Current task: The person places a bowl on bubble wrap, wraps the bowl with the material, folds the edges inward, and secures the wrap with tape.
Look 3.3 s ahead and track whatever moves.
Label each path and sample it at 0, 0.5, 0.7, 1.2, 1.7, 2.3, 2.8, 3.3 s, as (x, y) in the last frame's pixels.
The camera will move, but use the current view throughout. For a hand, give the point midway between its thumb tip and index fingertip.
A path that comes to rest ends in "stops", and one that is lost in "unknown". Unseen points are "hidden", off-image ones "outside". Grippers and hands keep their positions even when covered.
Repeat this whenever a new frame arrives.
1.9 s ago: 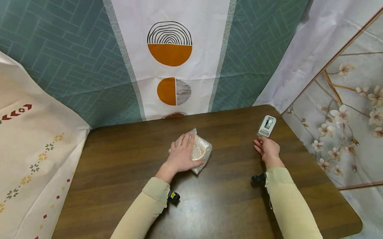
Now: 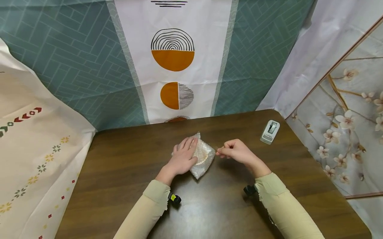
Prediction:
strip of clear tape: (217, 150) (201, 150) (200, 151) (200, 151) (200, 150) (200, 149) (202, 150) (203, 150)
left hand: (195, 147) (196, 152) (196, 153) (196, 155) stops
right hand: (223, 153) (206, 152) (206, 152) (205, 152) (204, 152) (204, 151) (210, 152) (211, 154)

